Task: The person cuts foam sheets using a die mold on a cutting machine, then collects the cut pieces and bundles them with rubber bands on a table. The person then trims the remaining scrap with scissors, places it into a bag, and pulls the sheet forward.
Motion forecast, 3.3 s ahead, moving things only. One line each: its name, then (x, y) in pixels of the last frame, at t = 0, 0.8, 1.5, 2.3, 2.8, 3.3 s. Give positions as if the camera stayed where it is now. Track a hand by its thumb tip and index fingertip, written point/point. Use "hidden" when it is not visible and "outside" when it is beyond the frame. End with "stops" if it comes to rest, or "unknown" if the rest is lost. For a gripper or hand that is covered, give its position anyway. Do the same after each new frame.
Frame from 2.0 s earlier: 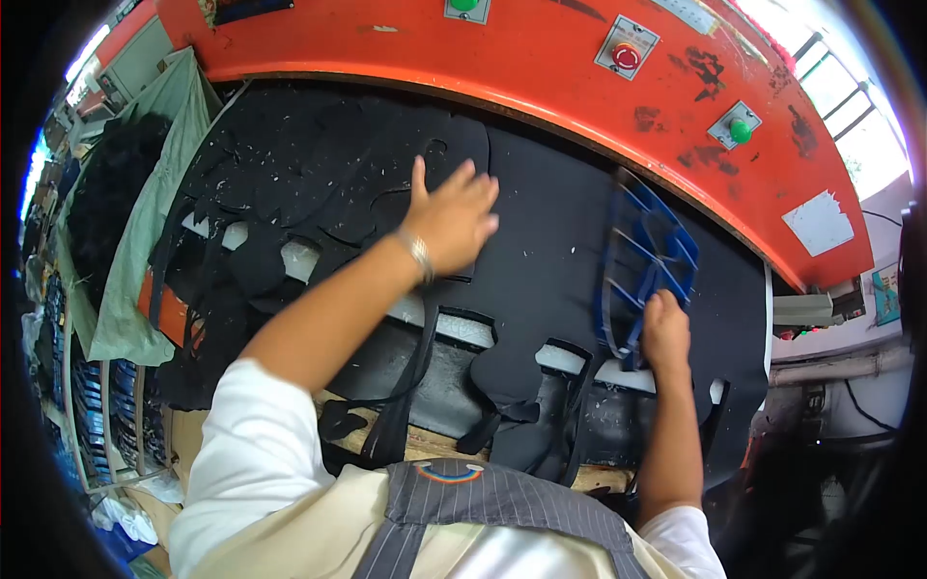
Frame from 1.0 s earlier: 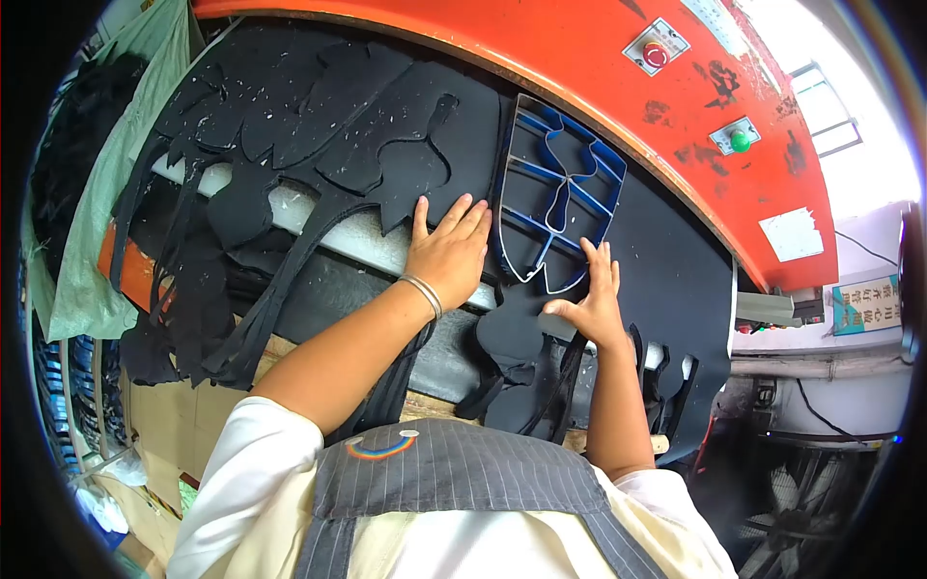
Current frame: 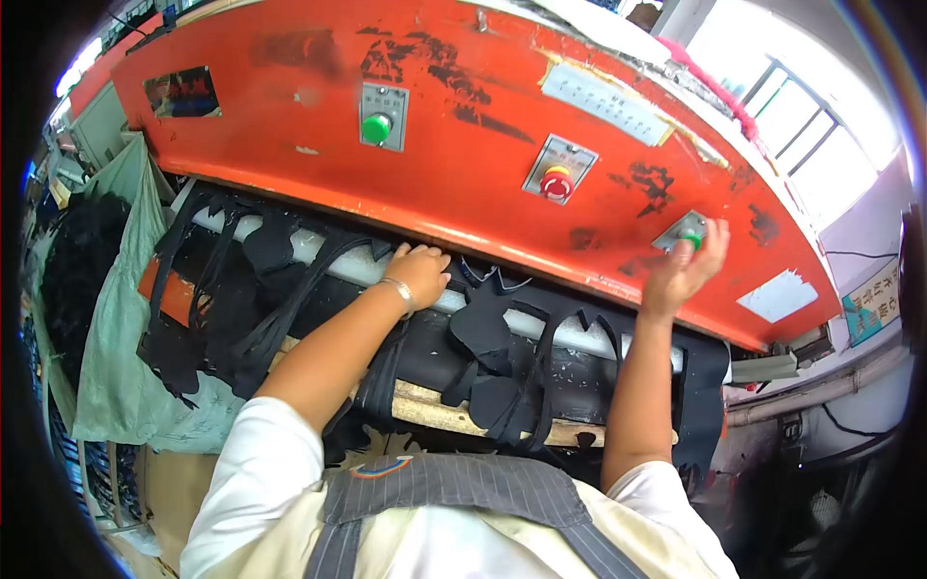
blue metal cutting die: (494, 275) hidden hidden (476, 384) (475, 385) (485, 369)
large black foam sheet: (435, 304) (465, 326) (431, 319) (409, 326) stops
sliding press table with wooden handle: (427, 347) (457, 315) (423, 327) (383, 433) stops
left hand: (448, 277)/(442, 264) (463, 359)/(459, 337) (457, 399)/(428, 388) (448, 471)/(441, 463) (442, 473)/(434, 466) (451, 479)/(446, 472)
right hand: (684, 240)/(710, 222) (528, 396)/(549, 353) (506, 437)/(530, 411) (471, 473)/(478, 467) (433, 394)/(457, 344) (405, 394)/(434, 355)

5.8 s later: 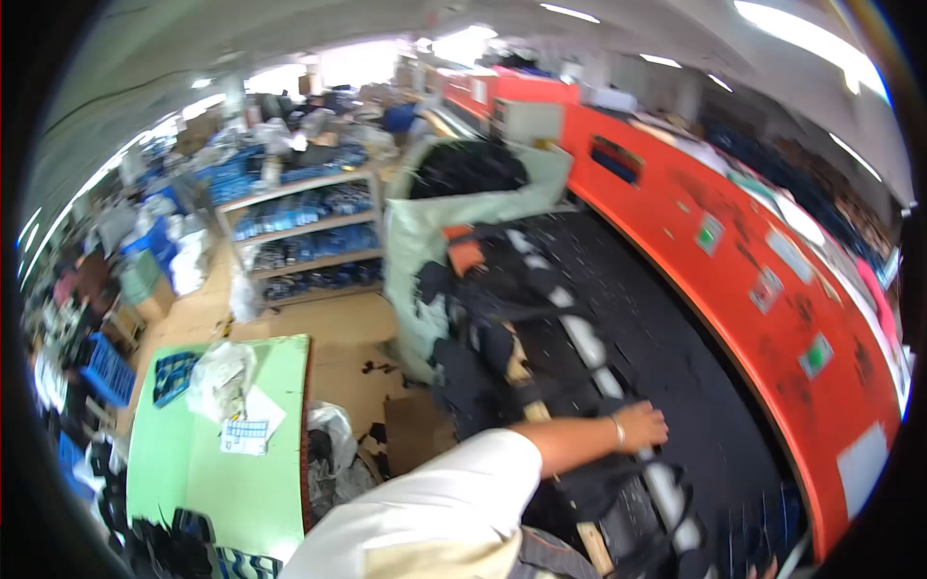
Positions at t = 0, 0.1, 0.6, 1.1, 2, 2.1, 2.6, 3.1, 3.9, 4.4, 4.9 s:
blue metal cutting die: hidden (757, 525) (752, 509) (723, 439) stops
large black foam sheet: (637, 376) (637, 376) (637, 376) (637, 376) (673, 445) (676, 442) (673, 458) (676, 461) (678, 462) (639, 415) (639, 415)

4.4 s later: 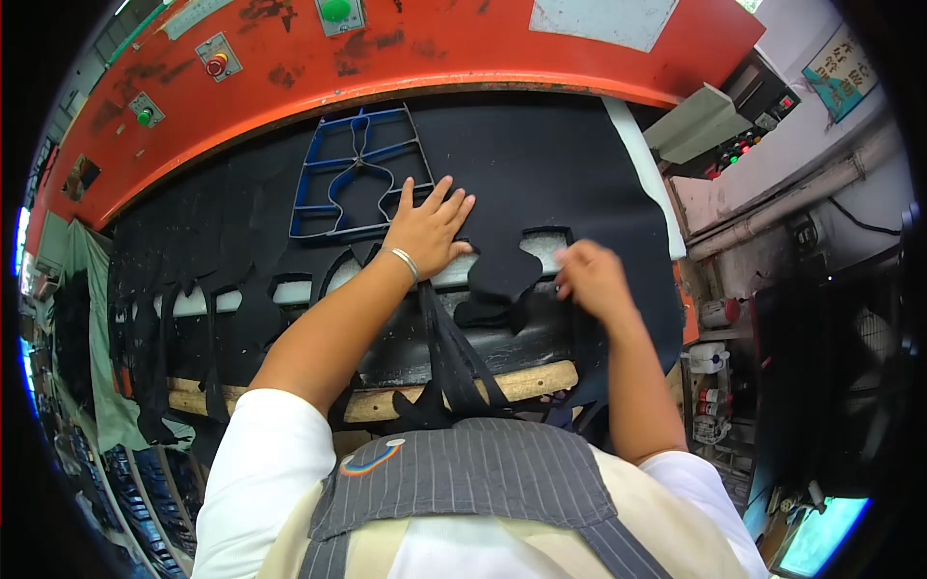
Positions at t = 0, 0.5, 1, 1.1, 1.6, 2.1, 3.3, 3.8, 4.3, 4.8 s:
blue metal cutting die: (361, 174) (361, 174) (359, 179) (358, 182) (353, 183) (346, 188) hidden hidden hidden (317, 409)
large black foam sheet: (384, 232) (384, 232) (384, 232) (384, 232) (384, 232) (384, 232) (384, 232) (300, 325) (304, 330) (297, 395)
sliding press table with wooden handle: (391, 318) (391, 318) (391, 318) (391, 318) (391, 318) (391, 318) (391, 318) (313, 304) (296, 315) (325, 485)
left hand: (468, 246)/(471, 198) (331, 250)/(319, 220) (301, 259)/(288, 232) (300, 260)/(287, 233) (295, 252)/(287, 234) (295, 251)/(287, 233) (68, 356)/(64, 366) (226, 390)/(228, 382) (271, 389)/(268, 385) (296, 461)/(293, 453)
right hand: (555, 257)/(560, 270) (468, 219)/(479, 180) (424, 242)/(434, 209) (429, 244)/(439, 227) (427, 242)/(434, 233) (416, 238)/(428, 225) (207, 288)/(183, 265) (428, 387)/(449, 337) (418, 400)/(451, 350) (402, 477)/(414, 449)

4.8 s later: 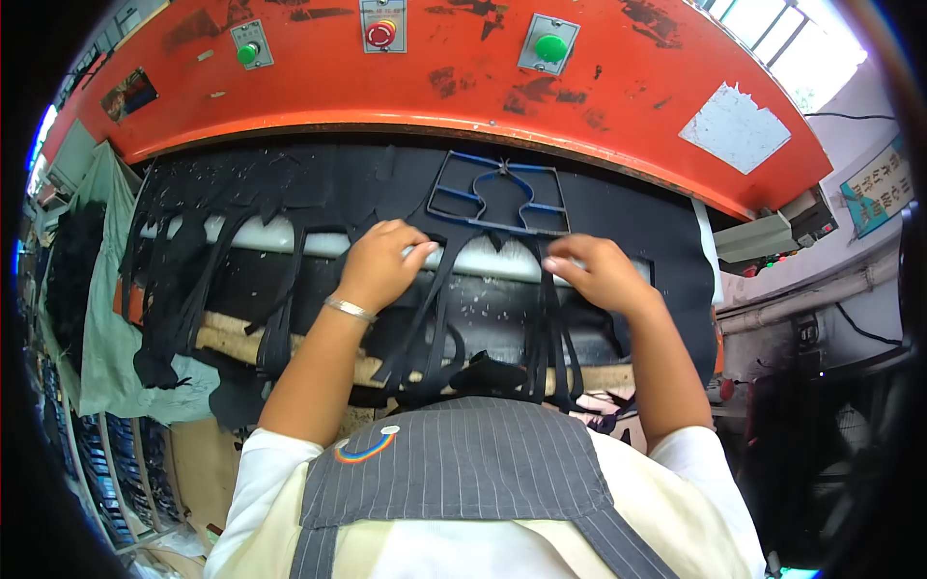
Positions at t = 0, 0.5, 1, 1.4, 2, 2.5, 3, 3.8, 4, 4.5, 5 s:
blue metal cutting die: (501, 193) (495, 230) (489, 232) (494, 223) (507, 223) (572, 221) (675, 267) (682, 255) (639, 245) (609, 229) (613, 234)
left hand: (431, 251)/(423, 250) (465, 300)/(459, 294) (465, 307)/(460, 304) (471, 299)/(469, 296) (489, 278)/(472, 244) (512, 286)/(497, 249) (595, 325)/(609, 294) (582, 314)/(585, 288) (581, 314)/(582, 286) (580, 314)/(576, 277) (582, 315)/(575, 272)
right hand: (548, 274)/(555, 263) (487, 313)/(503, 297) (489, 324)/(502, 310) (478, 318)/(504, 308) (440, 211)/(465, 218) (596, 181)/(582, 174) (722, 267)/(717, 261) (691, 269)/(690, 279) (655, 259)/(655, 266) (621, 240)/(624, 249) (621, 327)/(642, 262)

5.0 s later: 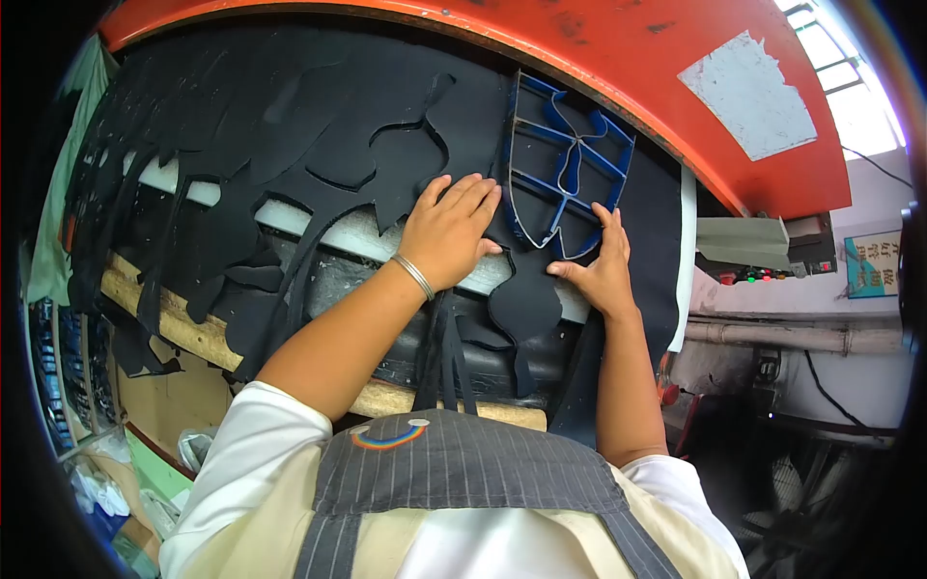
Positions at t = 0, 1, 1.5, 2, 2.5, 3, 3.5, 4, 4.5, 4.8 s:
blue metal cutting die: (566, 162) (551, 168) hidden hidden hidden hidden (570, 306) (557, 316) (535, 316) (538, 319)
large black foam sheet: (369, 174) (376, 171) (286, 146) (286, 146) (443, 273) (385, 246) (373, 315) stops
sliding press table with wooden handle: (340, 282) (348, 280) (334, 295) (334, 295) (356, 262) (344, 264) (350, 467) stops
left hand: (494, 248)/(497, 191) (494, 221)/(489, 166) (371, 135)/(376, 134) (89, 94)/(77, 93) (396, 247)/(395, 218) (425, 353)/(396, 359) (519, 408)/(520, 387) (519, 448)/(507, 442) (506, 440)/(491, 437) (509, 448)/(499, 445)
right hand: (545, 279)/(596, 208) (546, 245)/(580, 218) (441, 6)/outside (432, 1)/outside (479, 349)/(521, 297) (468, 409)/(511, 359) (569, 396)/(571, 376) (554, 443)/(557, 434) (508, 370)/(530, 276) (453, 354)/(485, 292)

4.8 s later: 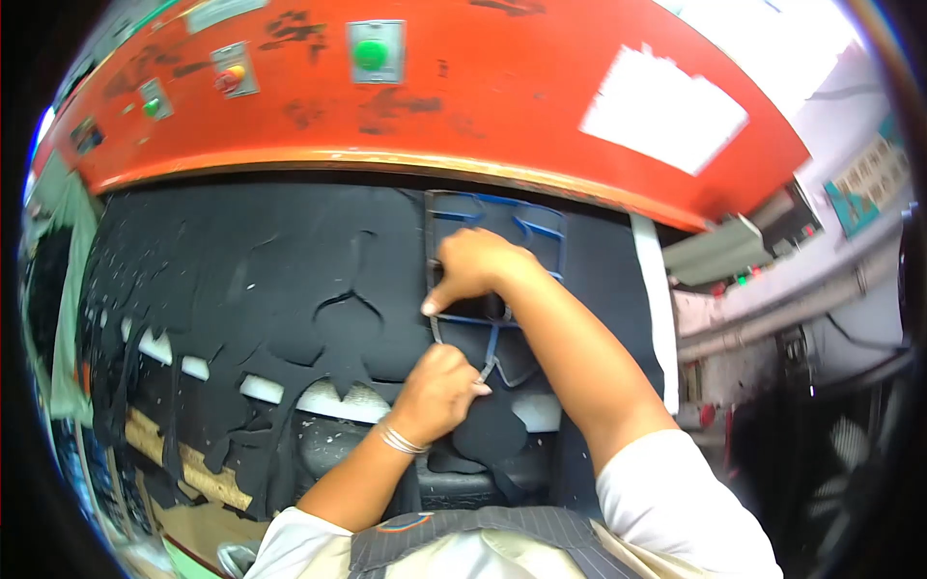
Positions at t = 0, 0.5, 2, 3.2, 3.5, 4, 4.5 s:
blue metal cutting die: (495, 282) (552, 302) (634, 330) (597, 330) (644, 338) (789, 399) (850, 93)
stack of cut black foam pieces: (495, 289) (495, 289) (495, 289) (495, 289) (495, 289) (495, 289) (496, 267)
left hand: (485, 391)/(474, 385) (449, 298)/(449, 270) (551, 388)/(543, 350) (550, 388)/(542, 353) (553, 388)/(543, 352) (520, 375)/(531, 356) (538, 351)/(540, 348)
right hand: (434, 313)/(459, 272) (477, 349)/(472, 289) (672, 286)/(653, 288) (635, 390)/(644, 385) (635, 391)/(646, 386) (749, 406)/(757, 408) (818, 109)/(809, 111)

